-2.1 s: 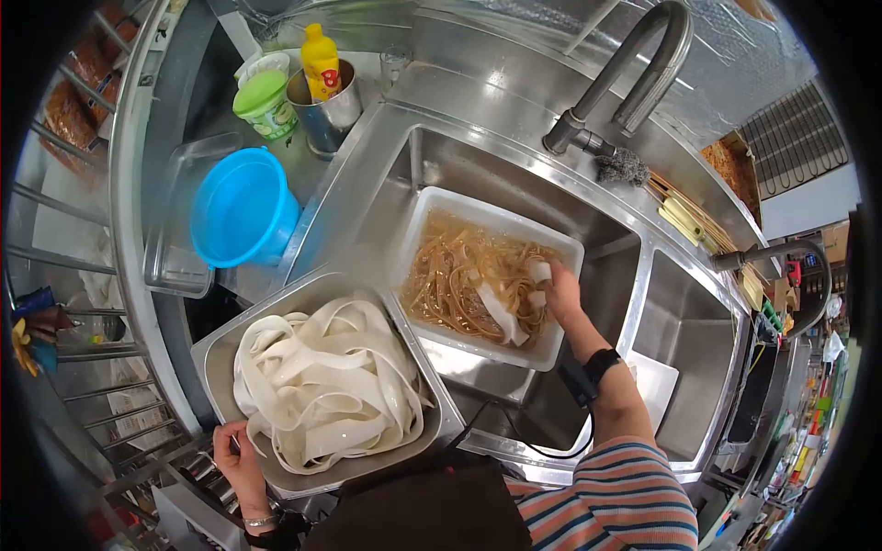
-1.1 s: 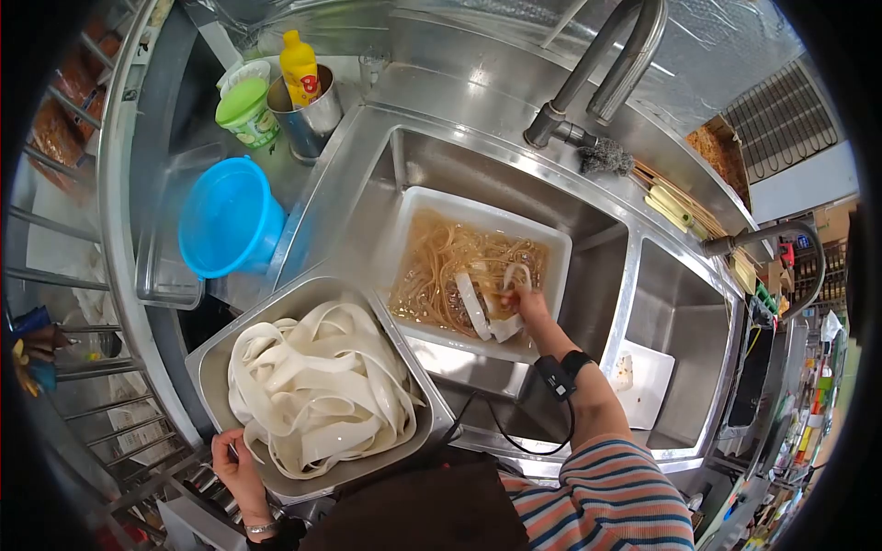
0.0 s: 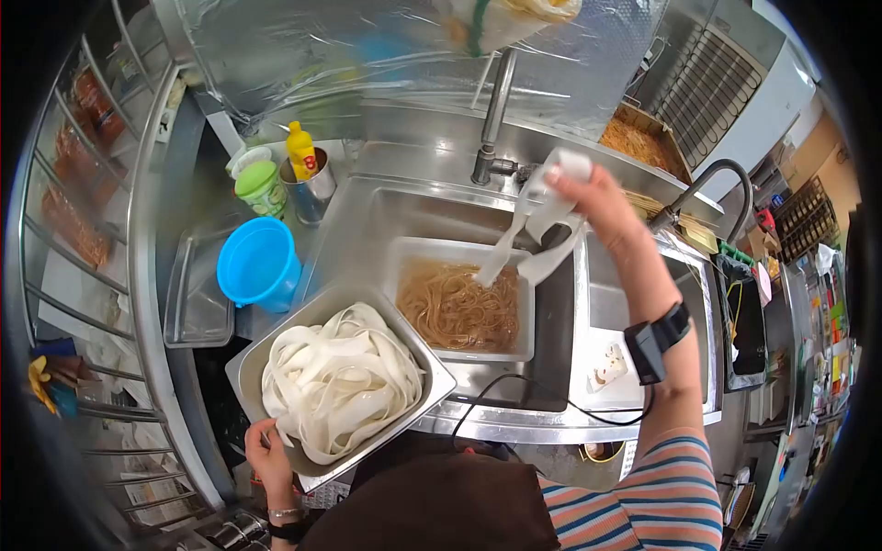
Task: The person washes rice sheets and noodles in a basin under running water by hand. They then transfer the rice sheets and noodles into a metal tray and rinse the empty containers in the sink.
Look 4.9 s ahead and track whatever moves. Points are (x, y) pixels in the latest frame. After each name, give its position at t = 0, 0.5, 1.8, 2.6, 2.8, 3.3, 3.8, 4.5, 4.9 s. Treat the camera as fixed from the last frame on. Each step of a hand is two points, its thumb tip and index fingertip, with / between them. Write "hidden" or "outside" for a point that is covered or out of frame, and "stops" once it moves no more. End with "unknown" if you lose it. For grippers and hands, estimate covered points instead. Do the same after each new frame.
rectangular metal tray: (340, 383) (334, 381) (333, 382) (334, 396) (336, 404) (335, 405) (335, 396) (336, 375) (336, 379)
handful of white rice sheets: (543, 214) (545, 91) (304, 380) stops
large bunch of brown noodles: (459, 306) (459, 306) (459, 306) (448, 308) (447, 303) (448, 308) (450, 314) (467, 271) (514, 177)
right hand: (548, 174)/(545, 173) outside (391, 332)/(375, 296) (480, 286)/(503, 275) (455, 280)/(464, 280) (414, 346)/(419, 331) (427, 350)/(426, 344) (493, 245)/(483, 230) (567, 67)/(549, 55)

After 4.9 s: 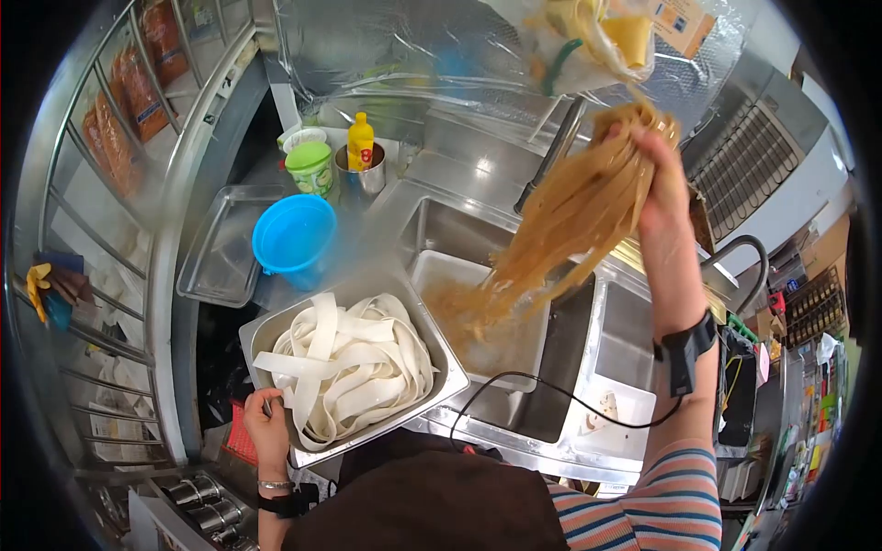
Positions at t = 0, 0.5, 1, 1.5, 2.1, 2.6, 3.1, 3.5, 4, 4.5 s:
large bunch of brown noodles: (572, 214) (659, 145) (647, 145) (638, 150) (633, 157) (645, 142) (231, 153) (146, 355) (312, 356) (362, 347)
left hand: (273, 401)/(276, 396) (272, 403)/(277, 395) (275, 403)/(242, 367) (279, 403)/(261, 373) (281, 404)/(265, 374) (281, 403)/(264, 373) (280, 402)/(261, 373) (284, 397)/(265, 373) (282, 397)/(265, 369) (276, 392)/(253, 365)

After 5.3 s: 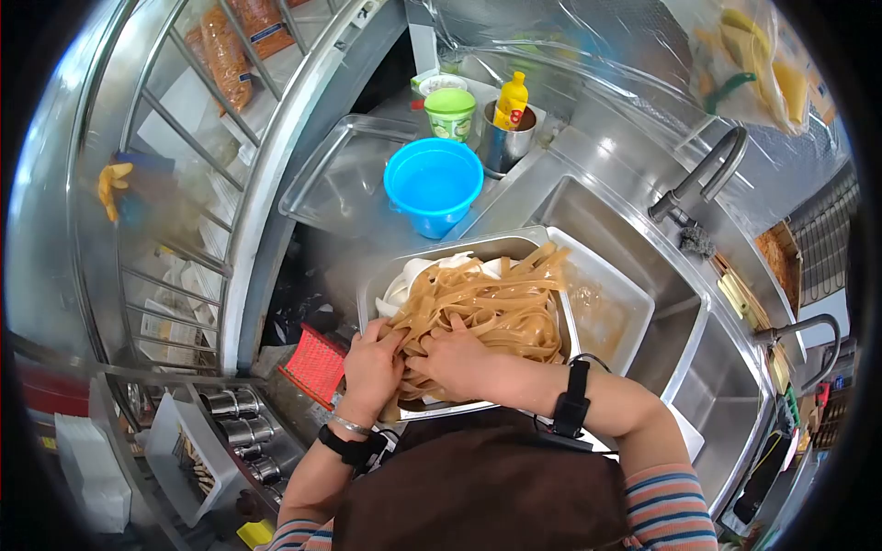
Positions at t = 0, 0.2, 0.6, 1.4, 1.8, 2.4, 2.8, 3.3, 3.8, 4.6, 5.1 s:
large bunch of brown noodles: (480, 314) (477, 316) (471, 331) (446, 342) (633, 322) (560, 404) (462, 377) (453, 337) (488, 327) (572, 328) (561, 392)
right hand: (444, 378)/(419, 364) (460, 385)/(426, 363) (593, 302)/(596, 245) (619, 327)/(621, 325) (722, 204)/(713, 217) unknown

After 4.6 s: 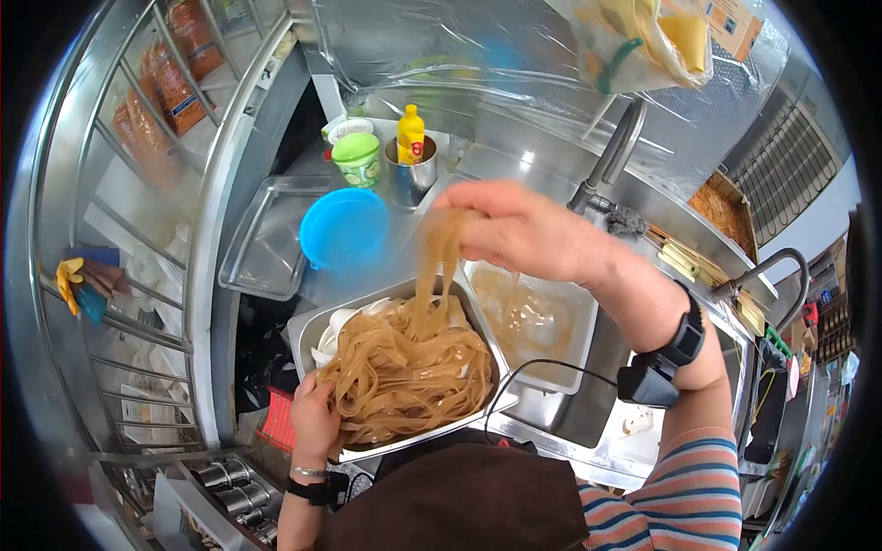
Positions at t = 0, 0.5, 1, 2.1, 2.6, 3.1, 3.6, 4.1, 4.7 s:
large bunch of brown noodles: (411, 369) (286, 438) (287, 428) (391, 385) (377, 394) (400, 390) (323, 418) (396, 381) (392, 380)
left hand: (337, 399)/(338, 382) (334, 401)/(334, 384) (329, 398)/(331, 386) (313, 398)/(284, 366) (302, 430)/(295, 426) (182, 487)/(193, 491) (126, 356)/(170, 366) (357, 394)/(351, 371) (375, 397)/(362, 357)

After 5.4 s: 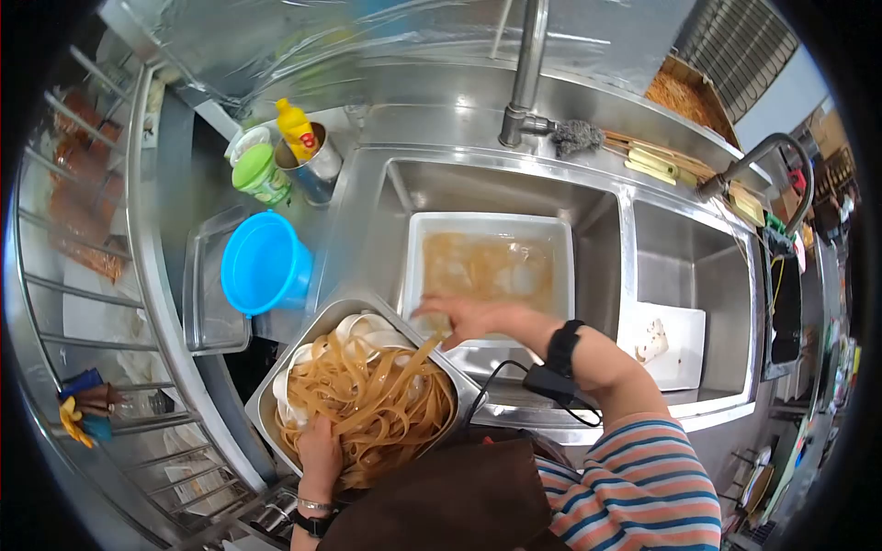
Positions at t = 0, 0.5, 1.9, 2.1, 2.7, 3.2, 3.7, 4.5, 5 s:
large bunch of brown noodles: (372, 402) (351, 394) (371, 398) (369, 397) (370, 418) (368, 420) (370, 411) (369, 411) (369, 399)
small bunch of brown noodles: (487, 269) (487, 269) (487, 269) (487, 269) (487, 269) (448, 260) (472, 276) (482, 291) (510, 241)
right hand: (445, 339)/(415, 310) (561, 263)/(561, 267) (527, 188)/(536, 205) (535, 274)/(538, 276) (501, 307)/(504, 260) (442, 297)/(429, 260) (474, 325)/(479, 314) (488, 321)/(485, 319) (516, 186)/(513, 190)

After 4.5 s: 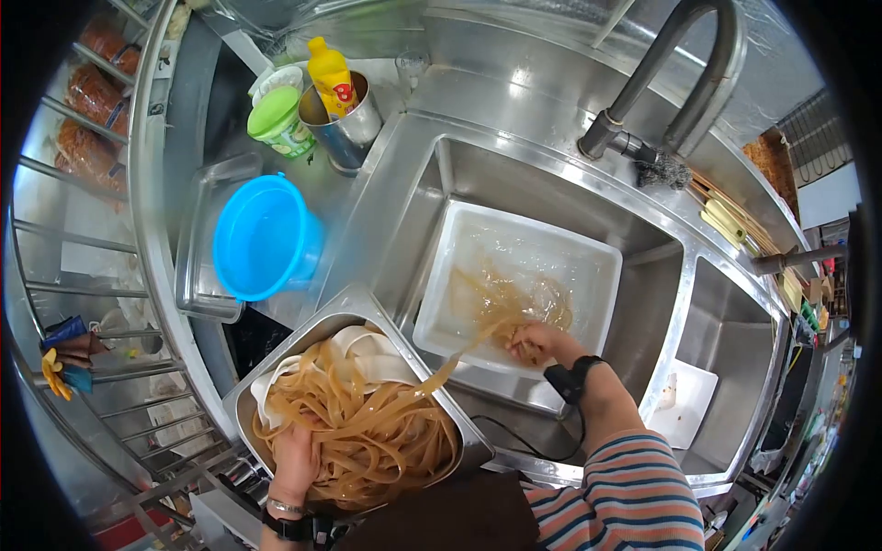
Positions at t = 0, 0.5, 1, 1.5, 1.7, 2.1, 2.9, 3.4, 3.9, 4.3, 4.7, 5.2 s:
rectangular metal tray: (357, 410) (349, 418) (345, 417) (344, 418) (337, 430) (333, 437) (326, 440) (326, 440) (326, 440) (328, 428) (354, 424) (352, 411)
large bunch of brown noodles: (361, 427) (363, 413) (367, 405) (373, 406) (368, 412) (366, 416) (361, 424) stops
small bunch of brown noodles: (514, 314) (596, 284) (595, 258) (604, 284) (606, 298) (780, 396) (260, 500) (357, 413) (338, 407) (351, 402) stops
left hand: (315, 433)/(319, 417) (315, 435)/(317, 420) (317, 432)/(315, 425) (316, 431)/(317, 424) (311, 446)/(309, 438) (305, 455)/(302, 447) (284, 440)/(240, 405) (272, 466)/(256, 439) (317, 482)/(247, 439) (302, 456)/(302, 443) (304, 450)/(301, 439) (321, 446)/(305, 428)
right hand: (510, 342)/(507, 339) (621, 249)/(611, 247) (633, 203)/(623, 198) (629, 278)/(616, 265) (623, 290)/(609, 275) unknown

